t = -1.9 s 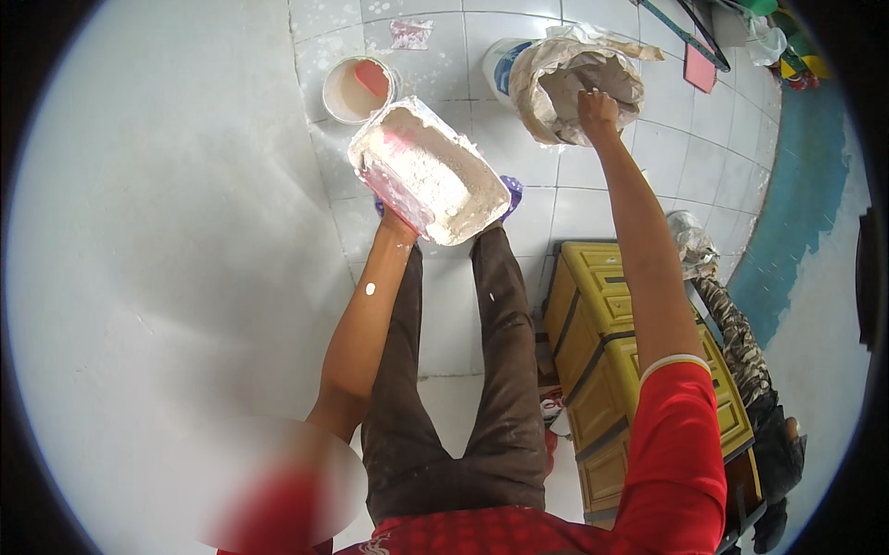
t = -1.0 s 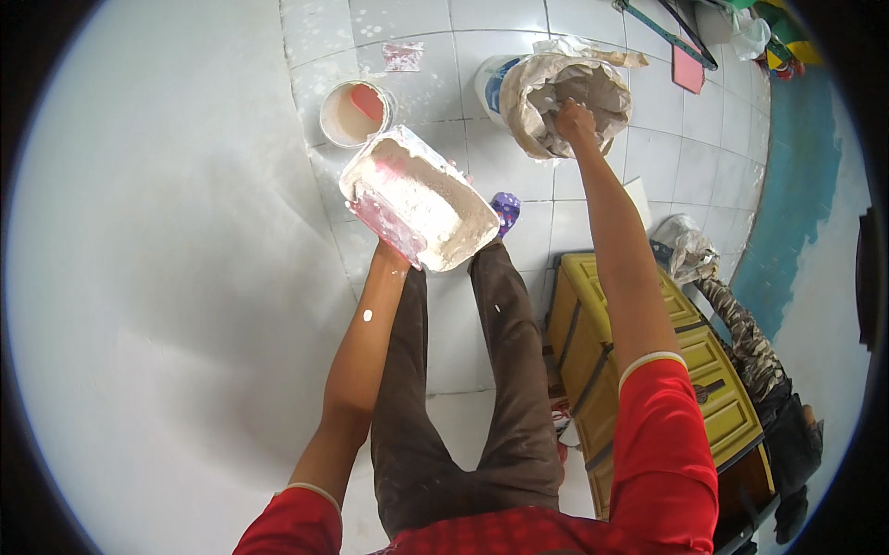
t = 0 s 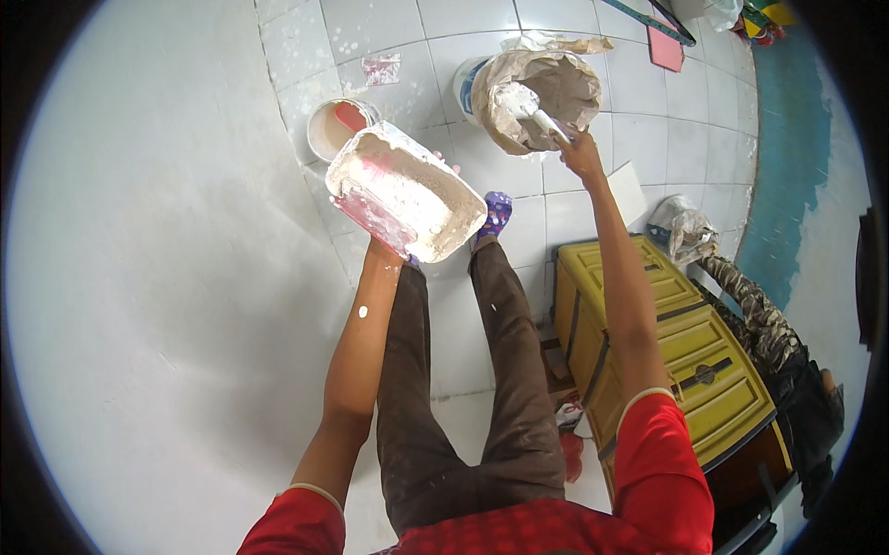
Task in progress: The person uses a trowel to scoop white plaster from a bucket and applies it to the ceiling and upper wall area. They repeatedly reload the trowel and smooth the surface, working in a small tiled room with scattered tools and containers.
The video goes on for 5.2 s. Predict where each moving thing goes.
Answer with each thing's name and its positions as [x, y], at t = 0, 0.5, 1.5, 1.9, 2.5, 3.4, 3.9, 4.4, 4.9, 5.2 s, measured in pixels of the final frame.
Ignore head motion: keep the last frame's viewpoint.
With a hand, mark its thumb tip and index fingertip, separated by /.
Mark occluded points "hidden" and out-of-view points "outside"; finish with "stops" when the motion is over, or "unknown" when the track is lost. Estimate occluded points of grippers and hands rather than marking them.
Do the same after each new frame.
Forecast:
white-handled trowel: [533, 112] [570, 151] [493, 230] [489, 235] [564, 111] [545, 122] [531, 114] [530, 109] [539, 123] [560, 141]
plaster-stained pink scraper: [372, 221] [383, 214] [390, 215] [390, 220] [372, 220] [380, 221] stops
left hand: [372, 173]/[414, 151] [373, 171]/[416, 147] [362, 169]/[405, 147] [361, 173]/[402, 150] [355, 181]/[395, 155] [366, 182]/[406, 157] [369, 180]/[411, 156] [375, 182]/[412, 160] [369, 182]/[412, 161] [366, 184]/[402, 162]
right hand: [548, 133]/[551, 123] [590, 201]/[597, 180] [545, 300]/[539, 266] [538, 306]/[537, 270] [589, 149]/[596, 130] [570, 147]/[572, 138] [530, 115]/[543, 107] [527, 111]/[533, 105] [568, 143]/[566, 136] [594, 176]/[592, 165]

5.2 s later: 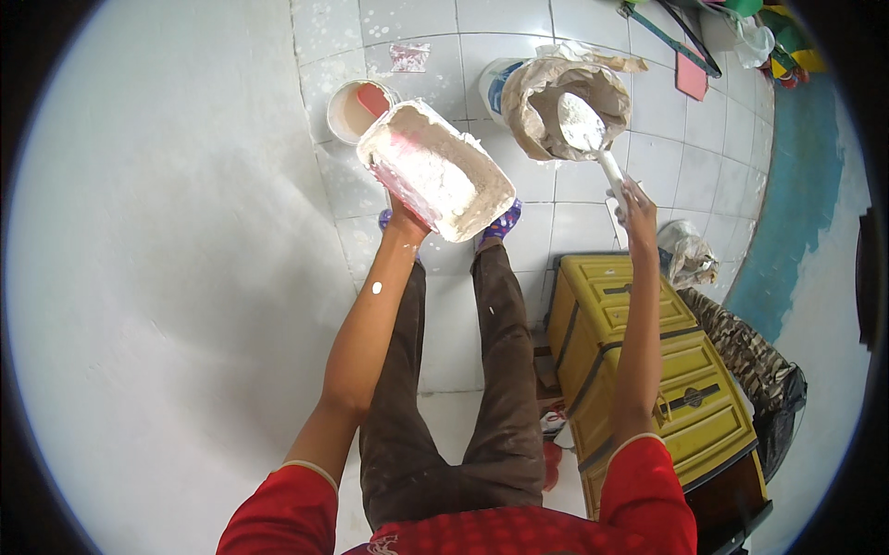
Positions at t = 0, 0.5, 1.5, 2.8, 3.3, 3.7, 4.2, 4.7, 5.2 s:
white-handled trowel: [593, 144] [529, 201] [607, 112] [713, 144] stops
salmon-pink plastic water scoop: [371, 100] [371, 100] [371, 100] [371, 100] [586, 4] [530, 32] outside outside outside
plaster-stained pink scraper: [404, 193] [415, 186] [404, 202] hidden hidden hidden hidden outside [135, 366]
right hand: [622, 184]/[619, 174] [566, 282]/[579, 246] [624, 130]/[629, 120] outside unknown

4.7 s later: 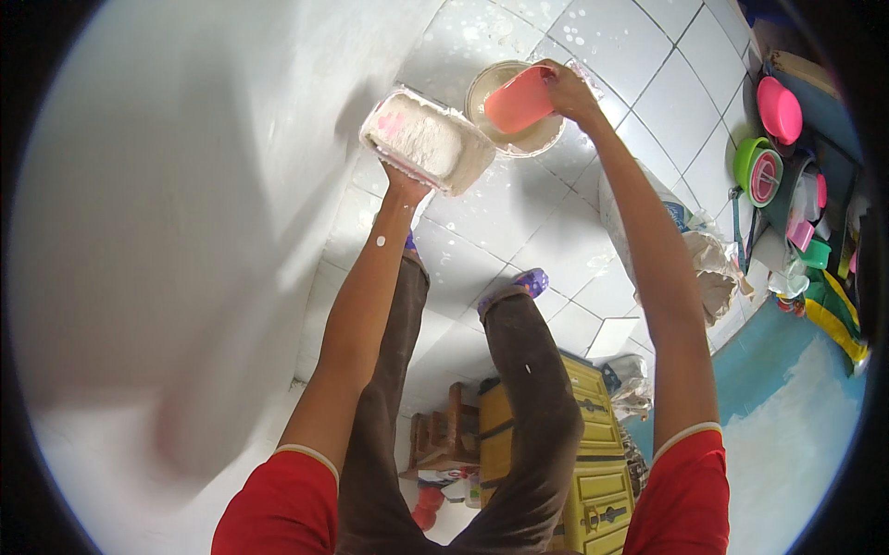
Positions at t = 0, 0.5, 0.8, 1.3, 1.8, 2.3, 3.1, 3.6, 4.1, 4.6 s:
rectangular plaster mixing tub: [426, 140] [418, 121] [417, 122] [419, 123] [413, 133] [422, 212] hidden hidden hidden hidden
salmon-pink plastic water scoop: [520, 100] [480, 95] [455, 101] [522, 100] [513, 103] [513, 103] hidden hidden hidden hidden
plaster-stained pink scraper: [408, 166] [408, 143] [405, 143] [402, 140] [389, 157] [378, 264] hidden hidden hidden hidden
left hand: [376, 136]/[410, 107] [408, 130]/[409, 89] [387, 121]/[408, 92] [388, 118]/[410, 97] [378, 124]/[408, 108] [341, 189]/[398, 160] unknown
right hand: [536, 82]/[532, 74] [492, 70]/[482, 63] [470, 91]/[451, 71] [540, 96]/[545, 87] [521, 191]/[523, 194] [594, 362]/[582, 354] unknown

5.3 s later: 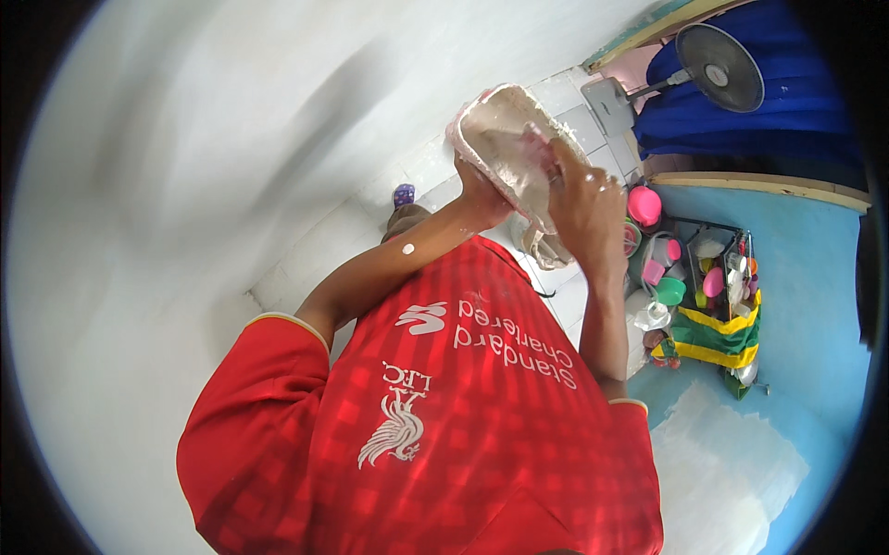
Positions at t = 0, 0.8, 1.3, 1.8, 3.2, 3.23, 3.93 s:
rectangular plaster mixing tub: [514, 155] [493, 145] [471, 153] [463, 168] [447, 178] stops
plaster-stained pink scraper: [521, 147] [494, 127] [473, 145] [466, 165] [429, 181] [430, 178] [422, 177]
left hand: [472, 134]/[523, 127] [483, 147]/[499, 129] [440, 150]/[474, 149] [427, 160]/[464, 155] [457, 199]/[464, 182] [460, 200]/[465, 181] [438, 177]/[454, 167]
right hand: [559, 173]/[555, 145] [524, 152]/[517, 129] [502, 170]/[493, 148] [495, 187]/[485, 162] [458, 197]/[455, 180] [458, 195]/[455, 179] [451, 194]/[447, 174]

